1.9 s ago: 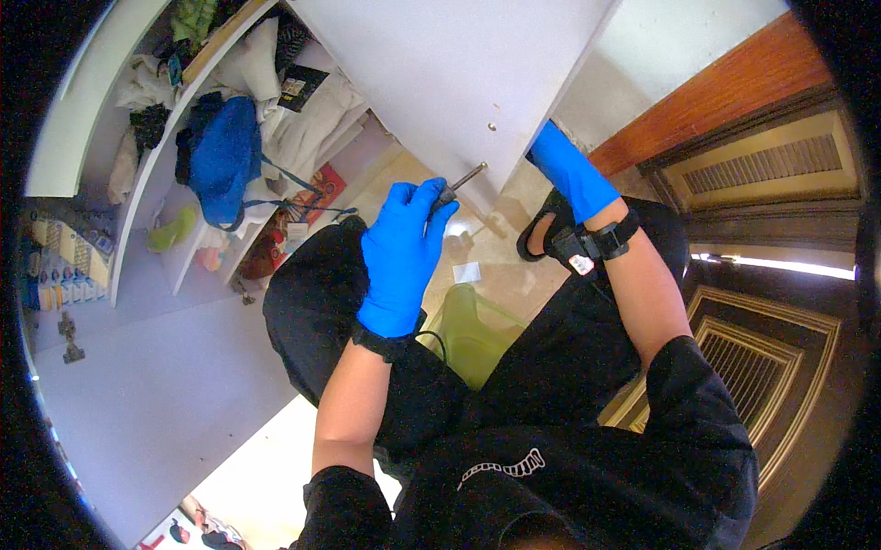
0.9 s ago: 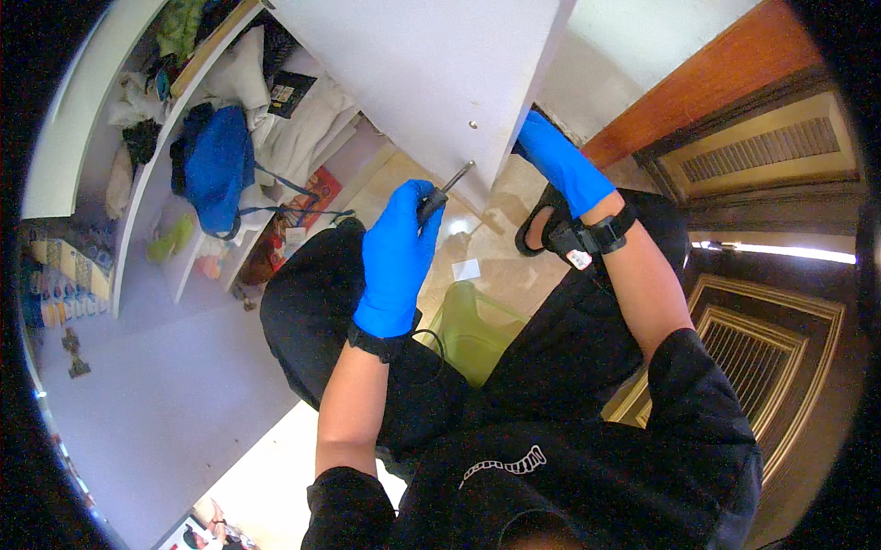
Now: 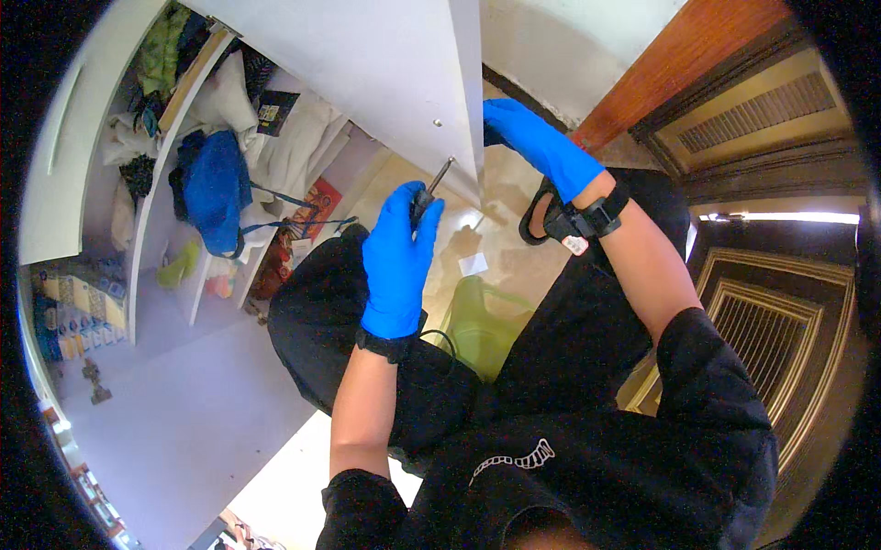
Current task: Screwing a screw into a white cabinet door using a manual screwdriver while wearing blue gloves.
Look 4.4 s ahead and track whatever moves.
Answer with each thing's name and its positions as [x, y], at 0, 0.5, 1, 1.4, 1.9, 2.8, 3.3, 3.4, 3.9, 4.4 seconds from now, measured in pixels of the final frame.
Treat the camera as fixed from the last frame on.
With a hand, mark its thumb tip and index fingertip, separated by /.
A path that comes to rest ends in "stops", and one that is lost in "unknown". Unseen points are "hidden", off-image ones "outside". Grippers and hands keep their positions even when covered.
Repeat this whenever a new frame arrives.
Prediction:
black-handled screwdriver: [427, 195] [429, 196] [426, 198] [420, 193] [421, 192] [430, 198] [415, 200] [414, 204] [390, 205] [390, 207]
white cabinet door: [380, 71] [380, 70] [373, 74] [377, 71] [382, 71] [398, 78] [345, 77] [326, 92] [339, 105] [337, 104]
metal door handle: [489, 136] [488, 136] [483, 137] [486, 136] [490, 136] [462, 127] [444, 122] [436, 125] stops
left hand: [435, 208]/[416, 193] [434, 207]/[416, 191] [437, 212]/[421, 198] [427, 206]/[413, 185] [421, 206]/[408, 186] [433, 214]/[415, 200] [417, 214]/[409, 201] [422, 222]/[408, 202] [398, 212]/[385, 199] [395, 216]/[383, 203]
right hand: [465, 106]/[453, 127] [459, 109]/[449, 129] [462, 107]/[452, 128] [466, 105]/[453, 126] [463, 107]/[451, 127] [460, 110]/[444, 121] [459, 98]/[443, 118] [463, 108]/[447, 122] [468, 144]/[450, 131] [469, 146]/[454, 127]

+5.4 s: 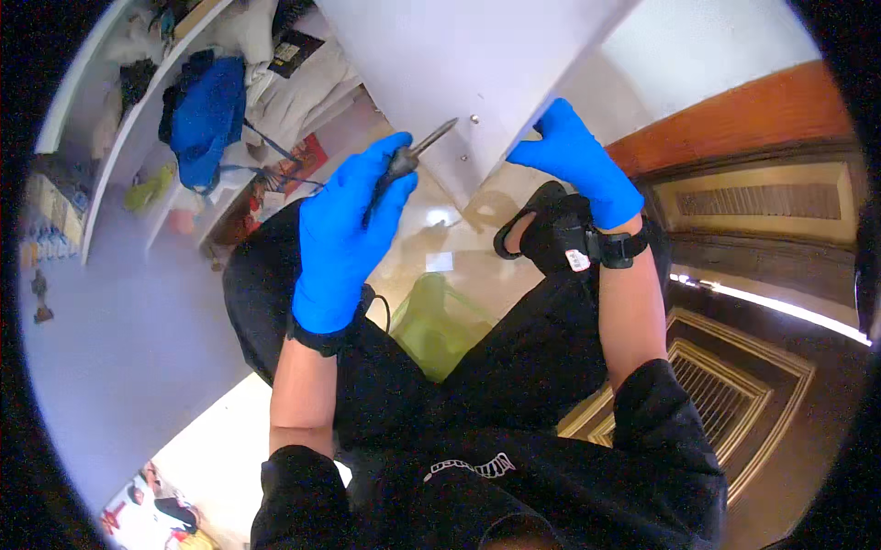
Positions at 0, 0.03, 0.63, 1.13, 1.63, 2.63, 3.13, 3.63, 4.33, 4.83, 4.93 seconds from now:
black-handled screwdriver: [406, 158] [411, 161] [427, 169] [420, 167] [423, 189] [427, 191] [429, 188] [422, 183] [426, 187] stops
white cabinet door: [461, 62] [469, 64] [479, 62] [467, 65] [472, 71] [473, 75] [470, 76] [471, 75] [486, 75] stops
left hand: [403, 180]/[395, 142] [407, 183]/[400, 141] [421, 189]/[415, 138] [420, 186]/[413, 147] [421, 206]/[417, 176] [427, 206]/[419, 178] [429, 203]/[423, 177] [423, 198]/[420, 175] [427, 201]/[424, 178] stops

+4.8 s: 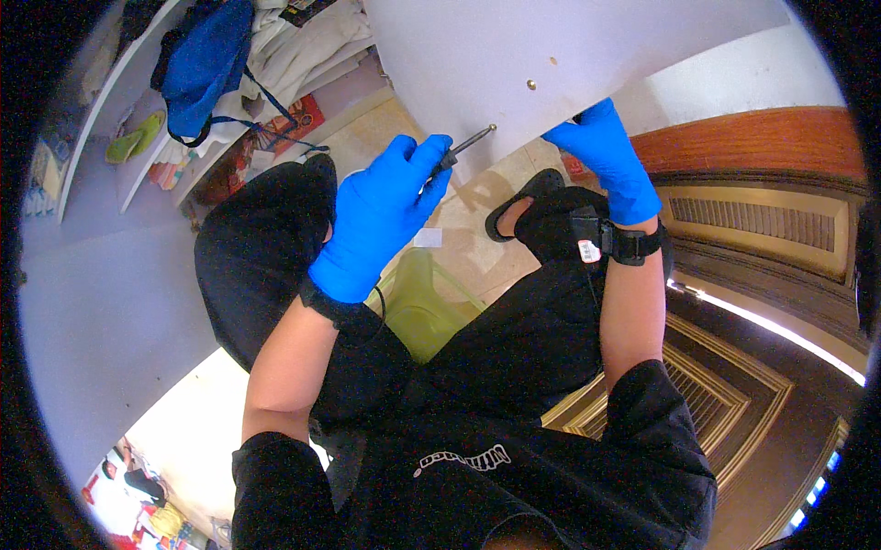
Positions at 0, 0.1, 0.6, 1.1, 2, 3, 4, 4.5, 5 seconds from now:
black-handled screwdriver: [447, 158] [448, 159] [446, 162] [446, 158] [446, 155] [441, 152] [440, 151] [446, 149] [431, 145]
white cabinet door: [523, 48] [522, 48] [519, 47] [510, 46] hidden [504, 45] [487, 34] [476, 25] [488, 37]
metal door handle: hidden hidden hidden [573, 116] hidden [569, 116] [566, 100] [563, 92] [567, 104]
left hand: [442, 172]/[443, 144] [442, 174]/[444, 147] [442, 177]/[443, 147] [449, 174]/[441, 143] [448, 169]/[439, 152] [443, 168]/[426, 148] [441, 169]/[423, 149] [444, 159]/[429, 140] [437, 161]/[422, 145]

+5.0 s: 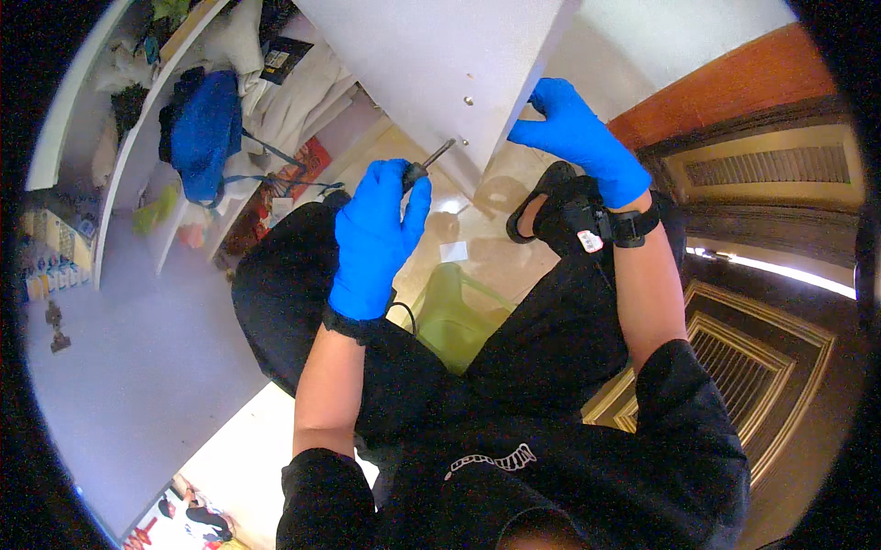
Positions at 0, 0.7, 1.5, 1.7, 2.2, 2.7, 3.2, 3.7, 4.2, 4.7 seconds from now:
black-handled screwdriver: [417, 170] [430, 177] [427, 174] [430, 173] [434, 172] [432, 175] [438, 176] [440, 175] stops
white cabinet door: [440, 58] [466, 61] [459, 61] [465, 63] [510, 57] [537, 57] [534, 55] [536, 57] [532, 59] [530, 61]
small silver screw: [465, 142] [469, 142] [468, 140] [471, 139] [487, 137] [502, 134] [499, 134] stops
left hand: [425, 184]/[409, 172] [432, 195]/[418, 180] [413, 188]/[412, 176] [418, 188]/[416, 175] [442, 179]/[422, 169] [441, 188]/[424, 167] [447, 187]/[430, 169] [447, 186]/[432, 172] [449, 181]/[444, 182] [447, 182]/[439, 182]
right hand: [500, 126]/[488, 102] [505, 125]/[498, 102] [505, 124]/[494, 101] [505, 124]/[498, 100] [517, 126]/[515, 94] [538, 127]/[539, 105] [536, 127]/[537, 101] [533, 126]/[539, 106] [530, 124]/[535, 105] [530, 120]/[537, 114]

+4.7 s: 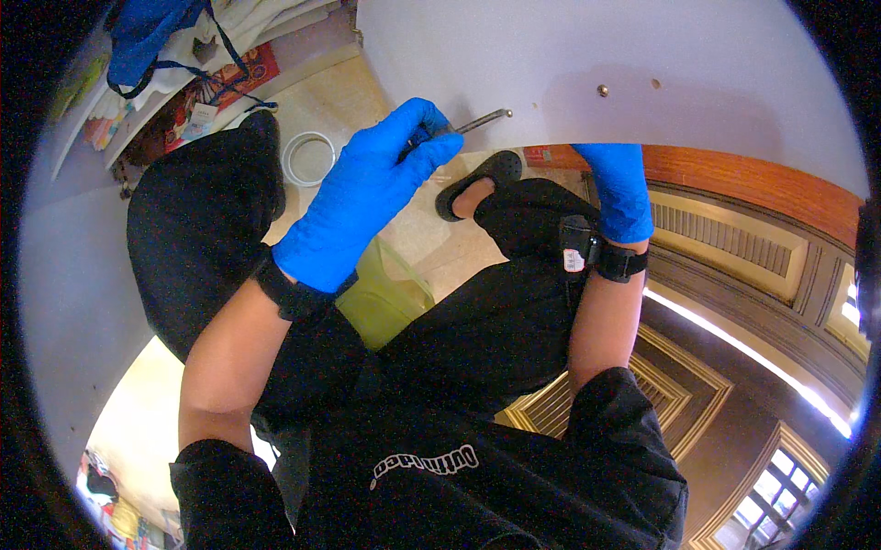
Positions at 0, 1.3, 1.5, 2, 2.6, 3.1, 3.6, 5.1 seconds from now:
black-handled screwdriver: [450, 135] [455, 129] [451, 127] [423, 110] [478, 105] [445, 81] [443, 135] [445, 127]
white cabinet door: [588, 62] [586, 52] [576, 44] [560, 30] [568, 33] [558, 31] [582, 42] [569, 43]
left hand: [453, 142]/[436, 138] [464, 143]/[452, 116] [463, 138]/[451, 118] [447, 137]/[435, 114] [500, 117]/[483, 95] [457, 95]/[457, 96] [450, 148]/[447, 119] [446, 143]/[445, 112]
right hand: [559, 115]/[563, 111] [552, 117]/[565, 80] [552, 114]/[554, 85] [543, 108]/[543, 79] [546, 109]/[550, 82] [540, 108]/[542, 83] [551, 112]/[558, 86] [549, 107]/[551, 84]

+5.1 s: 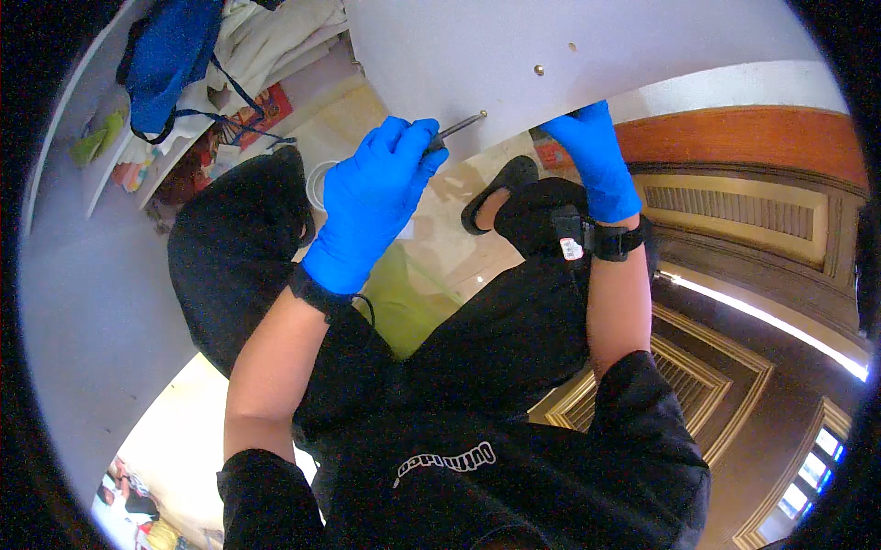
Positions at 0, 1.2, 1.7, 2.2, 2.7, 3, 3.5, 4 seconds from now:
black-handled screwdriver: [435, 140] [435, 134] [426, 138] [439, 146] [416, 150] [419, 154] [423, 143] [427, 146]
white cabinet door: [534, 41] [495, 34] [492, 30] [493, 28] [477, 27] [485, 28] [491, 26] [492, 26]
small silver screw: [483, 113] [484, 115] [481, 114] [482, 116] [461, 122] [469, 121] [473, 116] [478, 114]
left hand: [439, 154]/[433, 127] [436, 148]/[440, 138] [431, 153]/[421, 131] [445, 162]/[447, 157] [416, 164]/[412, 146] [427, 169]/[424, 154] [426, 157]/[420, 146] [426, 159]/[417, 136]
right hand: [529, 106]/[529, 83] [525, 107]/[518, 87] [522, 106]/[514, 83] [532, 112]/[516, 87] [516, 161]/[491, 107] [518, 158]/[497, 106] [520, 150]/[502, 103] [521, 143]/[504, 100]

